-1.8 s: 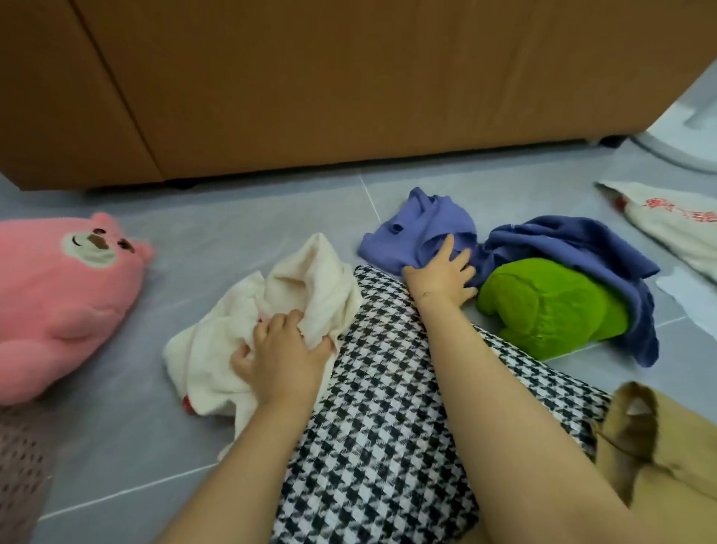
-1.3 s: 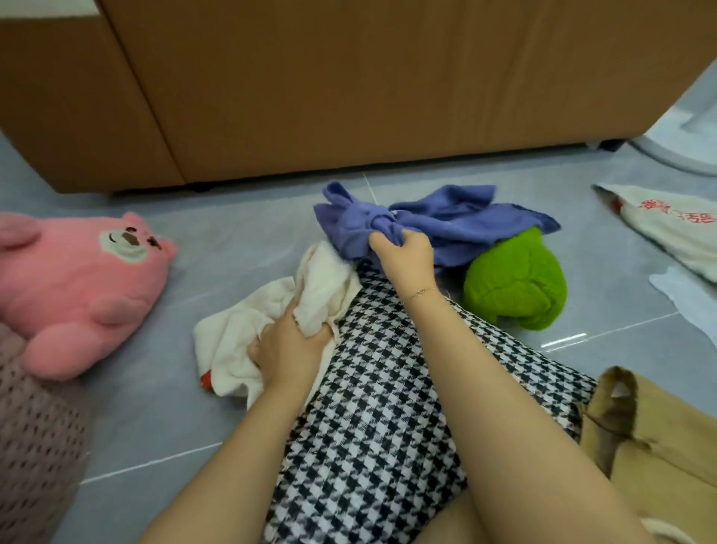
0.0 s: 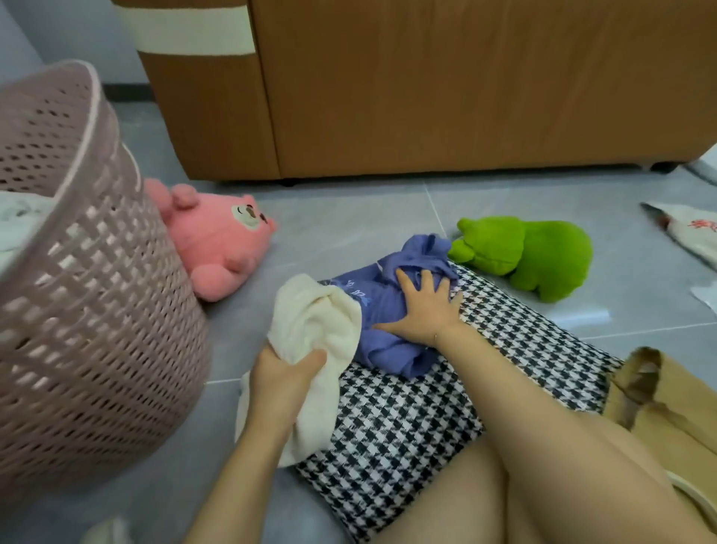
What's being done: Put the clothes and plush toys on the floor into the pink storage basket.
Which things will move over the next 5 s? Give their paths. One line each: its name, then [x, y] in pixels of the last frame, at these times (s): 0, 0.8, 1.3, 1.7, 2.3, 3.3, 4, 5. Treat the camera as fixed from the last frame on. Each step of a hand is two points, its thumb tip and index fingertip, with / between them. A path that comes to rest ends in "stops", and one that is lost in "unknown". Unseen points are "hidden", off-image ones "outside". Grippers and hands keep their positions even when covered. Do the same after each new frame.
cream cloth with red label: [308, 353] outside outside outside outside stops
purple garment with leaf print: [392, 305] [243, 277] hidden outside outside outside outside outside
cream cloth with red lettering: [689, 228] [689, 228] [689, 228] [689, 228] [689, 228] [689, 228] [689, 228] outside
left hand: [323, 349]/[304, 331] [20, 73]/[16, 17] outside outside outside outside [299, 171]/[342, 149] [567, 373]/[564, 337]
right hand: [374, 321]/[399, 269] [287, 210]/[296, 185] outside outside outside outside [432, 211]/[407, 170] outside

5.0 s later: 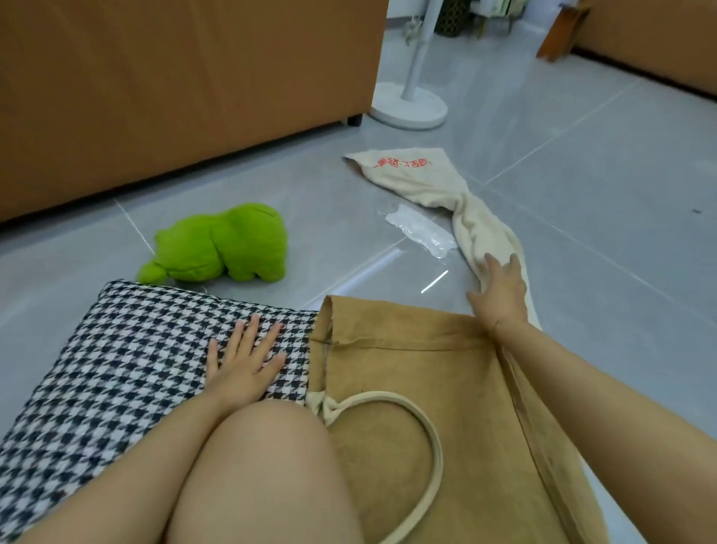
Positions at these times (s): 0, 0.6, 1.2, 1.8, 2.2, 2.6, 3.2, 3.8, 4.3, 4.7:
cream cloth with red lettering: [454, 202] [416, 207] [73, 362] outside [27, 456] outside hidden hidden hidden hidden
left hand: [283, 351]/[276, 317] [284, 348]/[274, 313] [168, 319]/[191, 298] outside [148, 455]/[85, 381] outside unknown
right hand: [471, 288]/[488, 254] [435, 273]/[433, 257] [116, 329]/[48, 288] [134, 396]/[124, 384] [175, 334]/[164, 339] [74, 393]/[89, 355] unknown

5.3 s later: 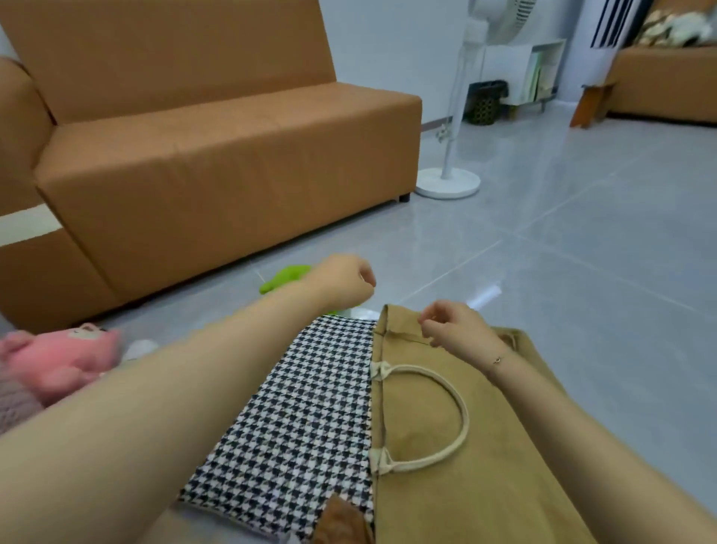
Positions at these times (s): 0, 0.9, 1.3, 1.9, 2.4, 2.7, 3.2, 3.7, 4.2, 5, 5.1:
tan burlap tote bag: [465, 437] [450, 424] [387, 364] [237, 324] [274, 378] [238, 378] [234, 378] [229, 382] [232, 381] [299, 383] [315, 392]
white mask in clear wrapper: [363, 314] [363, 314] [363, 314] [363, 314] [363, 314] [363, 314] [380, 329] [452, 342] [463, 363] [528, 413] [522, 442]
left hand: [365, 285]/[375, 285] [393, 411]/[377, 402] [365, 326]/[372, 322] [206, 228]/[217, 240] [302, 394]/[325, 372] [281, 389]/[275, 349] [283, 394]/[272, 352] [294, 406]/[293, 359] [296, 411]/[297, 360] [359, 345]/[366, 345] [371, 342]/[380, 345]
right hand: [424, 327]/[419, 328] [436, 381]/[431, 391] [441, 322]/[446, 339] [329, 303]/[320, 304] [354, 413]/[342, 422] [412, 348]/[401, 343] [389, 341]/[386, 333] [451, 379]/[445, 372] [459, 385]/[481, 396] [530, 433]/[533, 427] [525, 457]/[529, 450]

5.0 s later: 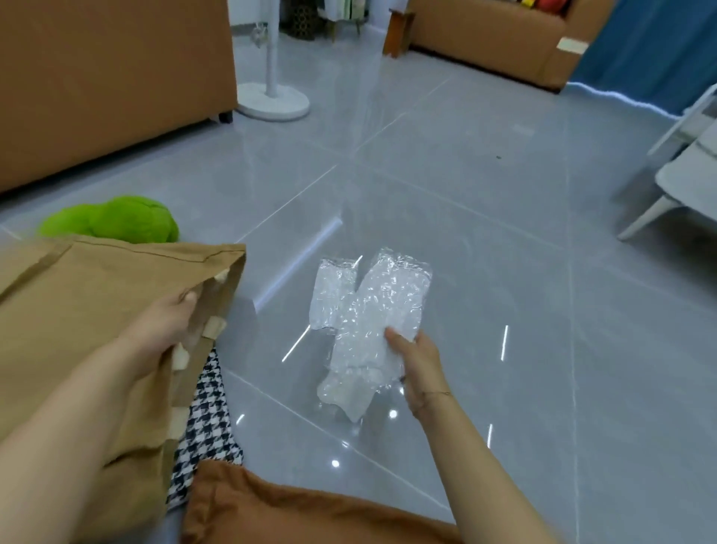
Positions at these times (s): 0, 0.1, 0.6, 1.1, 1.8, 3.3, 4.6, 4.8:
tan burlap tote bag: [106, 359] [130, 359] [165, 352] [152, 320] [137, 361] [161, 349] [180, 375] [180, 375]
white mask in clear wrapper: [381, 314] [386, 343] [267, 349] [96, 341] hidden hidden hidden hidden
white mask in clear wrapper: [350, 393] [350, 393] [350, 393] [350, 393] [369, 363] [188, 321] hidden hidden
left hand: [195, 291]/[205, 290] [209, 284]/[224, 286] [151, 236]/[175, 229] outside/[15, 167] [192, 257]/[203, 236] [58, 236]/[78, 206] [247, 443]/[233, 377] [216, 455]/[221, 387]
right hand: [384, 331]/[385, 325] [382, 352]/[384, 346] [284, 343]/[277, 331] [186, 297]/[189, 292] [364, 362]/[378, 368] [169, 314]/[202, 299] [350, 433]/[346, 399] [349, 433]/[347, 398]

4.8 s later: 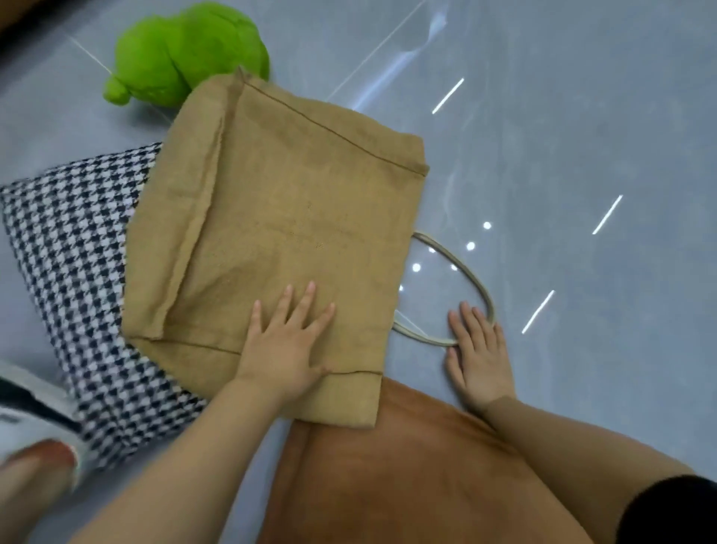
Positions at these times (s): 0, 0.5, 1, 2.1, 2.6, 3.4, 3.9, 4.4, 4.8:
tan burlap tote bag: [274, 247] [274, 247] [355, 241] [313, 286] [302, 198] [341, 315] [357, 331] [314, 340] [293, 333]
white mask in clear wrapper: hidden hidden hidden [0, 278] [0, 278] [52, 261] [83, 251] outside outside
left hand: [332, 356]/[333, 293] [363, 376]/[349, 287] [359, 395]/[357, 298] [238, 363]/[260, 330] [173, 373]/[155, 309] [169, 263]/[175, 264] [143, 265]/[147, 270] [28, 350]/[17, 351] [116, 401]/[105, 382]
right hand: [452, 346]/[454, 310] [450, 345]/[453, 311] [431, 359]/[440, 332] [378, 384]/[375, 403] [128, 522]/[57, 412] [212, 443]/[248, 441] [198, 413]/[255, 405] [235, 422]/[214, 448] outside

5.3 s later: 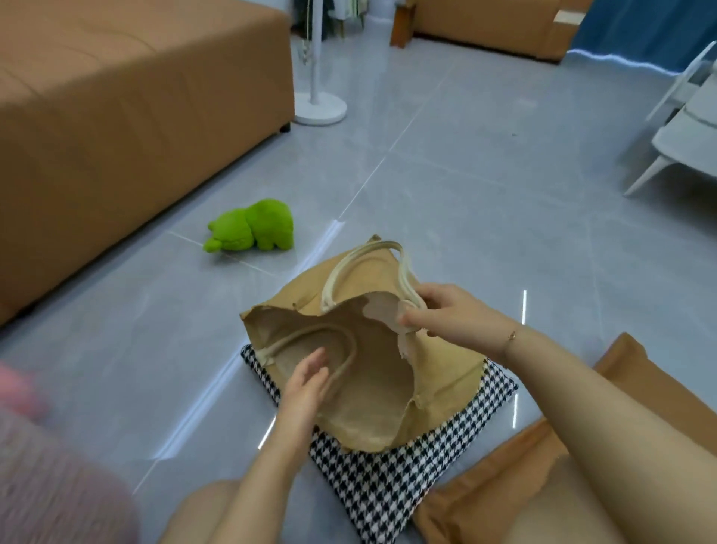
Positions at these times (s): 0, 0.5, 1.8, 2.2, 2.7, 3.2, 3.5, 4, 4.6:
tan burlap tote bag: [364, 348] [354, 364] [370, 355] [344, 353] [349, 356] [369, 342] [373, 320] [183, 345] outside
left hand: [327, 369]/[324, 346] [366, 388]/[365, 357] [331, 367]/[344, 362] [283, 318]/[292, 336] [299, 363]/[288, 365] [348, 333]/[335, 325] [357, 317]/[347, 305] [101, 394]/[40, 366] outside
right hand: [393, 312]/[399, 322] [407, 347]/[406, 351] [410, 314]/[411, 318] [332, 298]/[332, 318] [326, 320]/[332, 327] [370, 307]/[358, 314] [411, 315]/[415, 301] [258, 299]/[254, 287] outside

